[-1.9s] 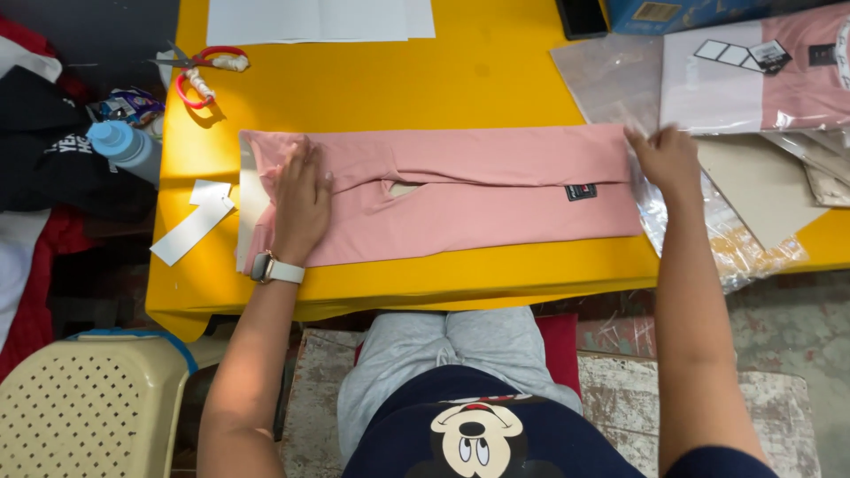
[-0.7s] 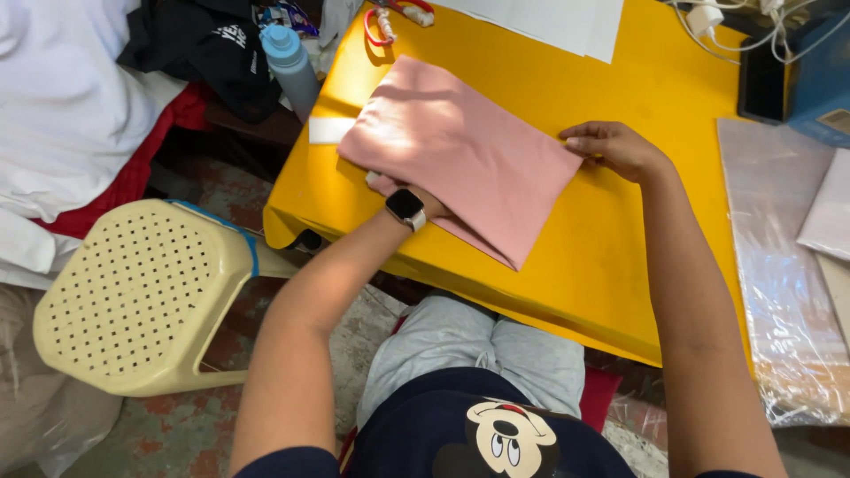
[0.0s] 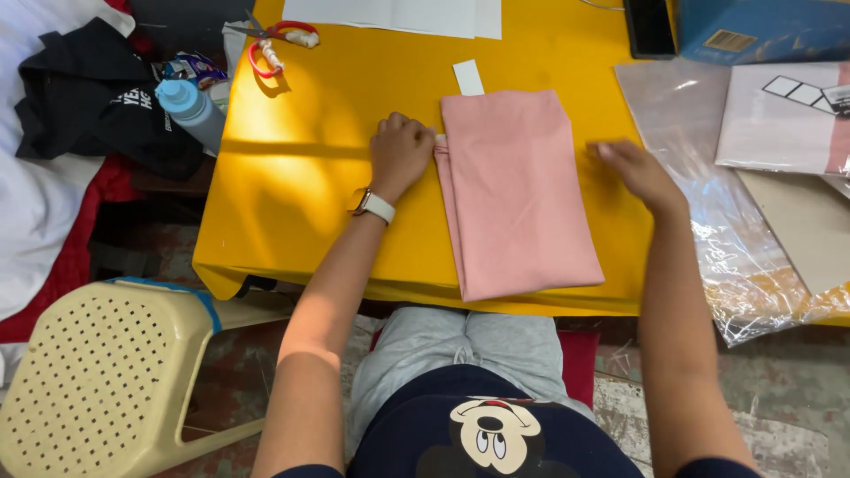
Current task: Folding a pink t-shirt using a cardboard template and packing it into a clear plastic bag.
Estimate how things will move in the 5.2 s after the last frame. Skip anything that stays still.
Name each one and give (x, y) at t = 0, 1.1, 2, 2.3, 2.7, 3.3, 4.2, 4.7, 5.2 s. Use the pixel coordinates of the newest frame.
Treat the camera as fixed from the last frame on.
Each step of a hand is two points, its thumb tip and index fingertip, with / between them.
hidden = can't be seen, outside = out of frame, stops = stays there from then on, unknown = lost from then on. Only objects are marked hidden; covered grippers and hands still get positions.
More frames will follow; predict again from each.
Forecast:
pink t-shirt with tags: (518, 194) (500, 190) (500, 186) (506, 168) (567, 32) (526, 138) (520, 108) (511, 120) (515, 116)
left hand: (429, 134)/(425, 141) (431, 145)/(419, 129) (433, 121)/(429, 119) (439, 67)/(414, 64) (479, 45)/(459, 25) (504, 192)/(516, 186) (507, 178)/(509, 175) (559, 215)/(566, 189) (585, 174)/(562, 159)
right hand: (586, 149)/(589, 151) (549, 125)/(554, 114) (549, 110)/(551, 117) (580, 68)/(590, 59) (638, 73)/(654, 72) (524, 248)/(521, 222) (499, 182)/(495, 173) (571, 155)/(568, 143) (586, 168)/(586, 142)

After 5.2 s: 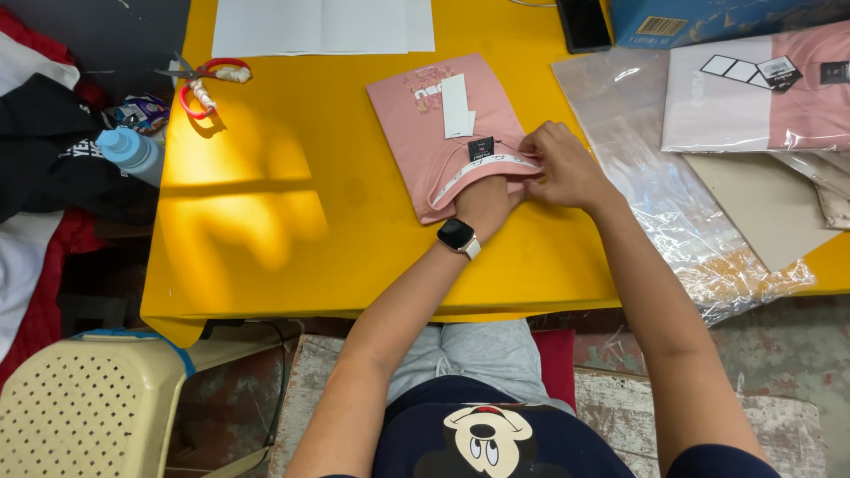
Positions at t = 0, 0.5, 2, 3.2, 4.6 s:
pink t-shirt with tags: (452, 133) (455, 132) (465, 133) (640, 205) (639, 228)
white tissue paper sheet: (321, 27) (321, 27) (321, 27) (321, 27) (412, 102)
left hand: (528, 184)/(506, 170) (549, 191)/(529, 170) (482, 212)/(490, 200) (444, 89)/(450, 83) (469, 147)/(475, 134)
right hand: (529, 178)/(525, 153) (539, 173)/(547, 161) (506, 172)/(521, 160) (680, 262)/(680, 242) (677, 277)/(670, 253)

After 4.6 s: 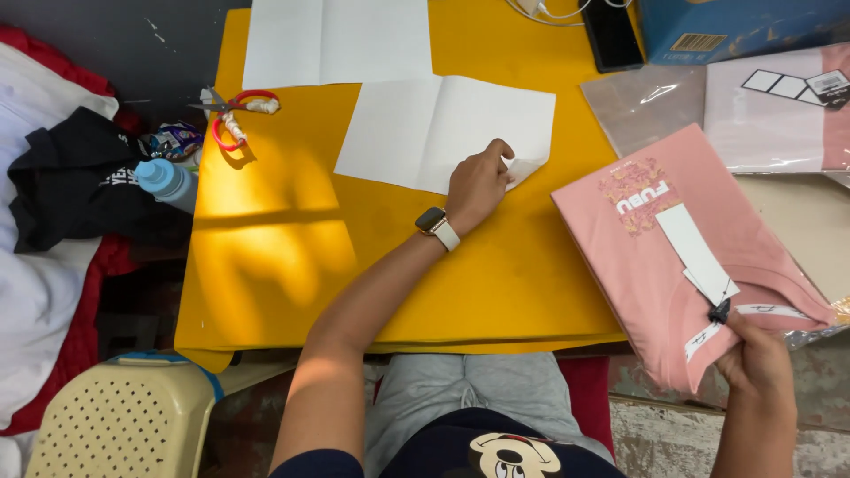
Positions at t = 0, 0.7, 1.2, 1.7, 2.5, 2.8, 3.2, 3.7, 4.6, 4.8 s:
pink t-shirt with tags: (684, 255) (707, 262) (672, 244) (501, 258) (497, 251) (490, 255) (490, 258) (505, 276) (501, 273) (491, 283)
white tissue paper sheet: (445, 134) (443, 127) (433, 243) (370, 227) (368, 225) (371, 228) (361, 234) (430, 236) (439, 235) (455, 226)
left hand: (501, 175)/(507, 162) (474, 136)/(463, 148) (448, 251)/(433, 225) (382, 261)/(376, 218) (384, 258)/(379, 216) (386, 260)/(381, 218) (334, 247)/(295, 232) (440, 284)/(437, 271) (496, 340)/(474, 283) (467, 317)/(457, 264)
right hand: (728, 308)/(718, 281) (750, 323)/(743, 295) (725, 297)/(715, 273) (563, 257)/(553, 239) (555, 251)/(552, 241) (566, 249)/(580, 243) (521, 251)/(522, 232) (548, 237)/(556, 243) (576, 254)/(576, 224) (567, 290)/(567, 272)

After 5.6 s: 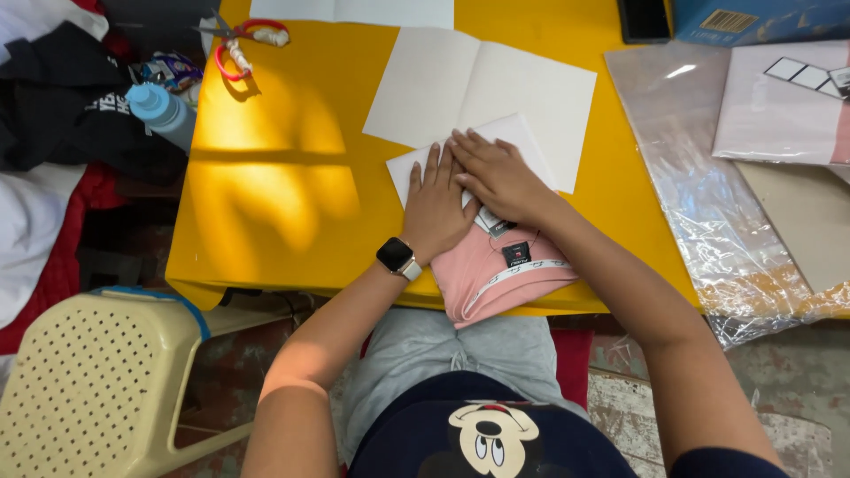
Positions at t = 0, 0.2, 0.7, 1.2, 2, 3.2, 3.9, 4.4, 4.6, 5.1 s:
white tissue paper sheet: (481, 93) (481, 93) (500, 96) (486, 88) outside outside stops
clear plastic bag: (704, 197) (704, 197) (704, 197) (704, 197) (704, 197) (713, 208) (721, 197) (535, 53) (472, 15) (455, 37)
left hand: (481, 199)/(463, 156) (478, 185)/(457, 151) (420, 75)/(406, 49) (418, 31)/(381, 39) outside (491, 209)/(486, 161) (490, 213)/(485, 166) (455, 32)/(422, 8) outside (483, 114)/(467, 82)
right hand: (464, 176)/(457, 149) (470, 166)/(479, 131) (472, 165)/(485, 128) (477, 163)/(490, 120) (477, 160)/(491, 119) (615, 92)/(652, 72) (633, 57)/(638, 61) outside (527, 24)/(522, 32) (512, 104)/(498, 93)

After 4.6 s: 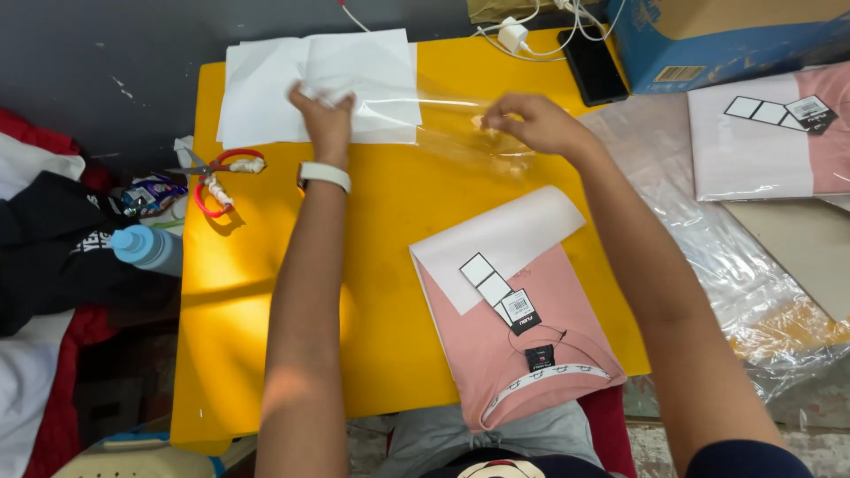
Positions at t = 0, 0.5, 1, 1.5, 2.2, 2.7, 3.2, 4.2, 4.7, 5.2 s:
pink t-shirt with tags: (515, 319) (515, 319) (515, 319) (515, 319) (515, 319) (512, 323) (508, 321) (481, 318) (489, 328) (484, 328)
white tissue paper sheet: (494, 246) (494, 246) (494, 246) (494, 246) (494, 246) (487, 271) (481, 272) (462, 288) (463, 300) (463, 304)
clear plastic bag: (432, 122) (419, 135) (426, 132) (433, 115) (451, 140) (476, 164) (466, 177) (447, 249) (450, 253) (447, 258)
left hand: (345, 101)/(306, 82) (460, 200)/(438, 171) (427, 182)/(433, 174) (423, 173)/(435, 159) (454, 200)/(457, 206) (435, 249)/(455, 233) (394, 263)/(400, 267) (459, 405)/(468, 380) (492, 376)/(493, 362) (511, 377)/(512, 366)
right hand: (485, 119)/(482, 123) (488, 196)/(470, 183) (510, 251)/(496, 237) (495, 154)/(481, 147) (514, 175)/(510, 172) (530, 266)/(520, 239) (528, 270)/(512, 243) (567, 360)/(569, 319) (549, 380)/(540, 363) (548, 392)/(558, 334)

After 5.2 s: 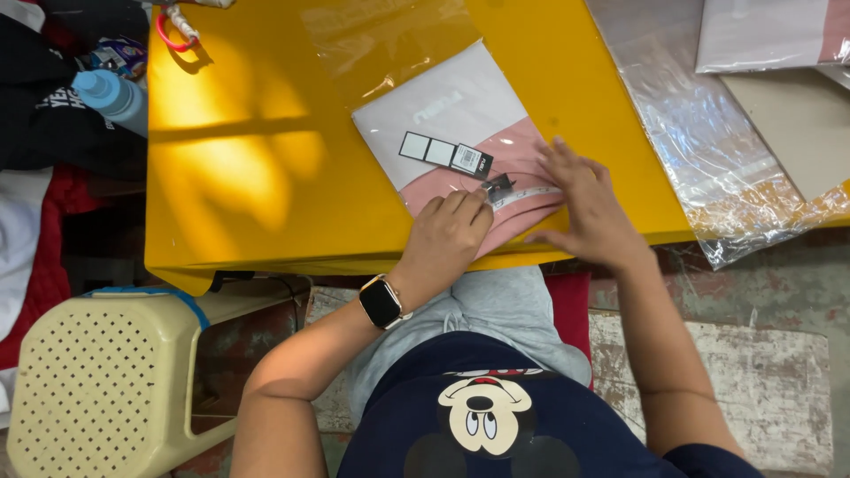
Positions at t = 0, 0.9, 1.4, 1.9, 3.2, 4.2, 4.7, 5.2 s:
pink t-shirt with tags: (461, 157) (458, 152) (458, 149) (425, 136) (412, 107) (447, 165) (443, 157) hidden
white tissue paper sheet: (438, 113) (432, 110) (430, 101) (394, 84) (364, 77) (448, 216) (447, 211) hidden
clear plastic bag: (432, 109) (436, 110) (440, 120) (432, 133) (443, 128) (446, 141) (442, 142) outside
left hand: (485, 216)/(486, 208) (492, 235)/(493, 232) (522, 240)/(543, 216) (516, 253)/(536, 225) (319, 110)/(290, 76) (386, 77)/(401, 68) (378, 60)/(370, 83) outside
right hand: (519, 235)/(536, 171) (541, 206)/(557, 200) (543, 263)/(528, 230) (504, 222)/(488, 209) (585, 174)/(588, 155) (458, 113)/(450, 76) (509, 65)/(511, 77) outside

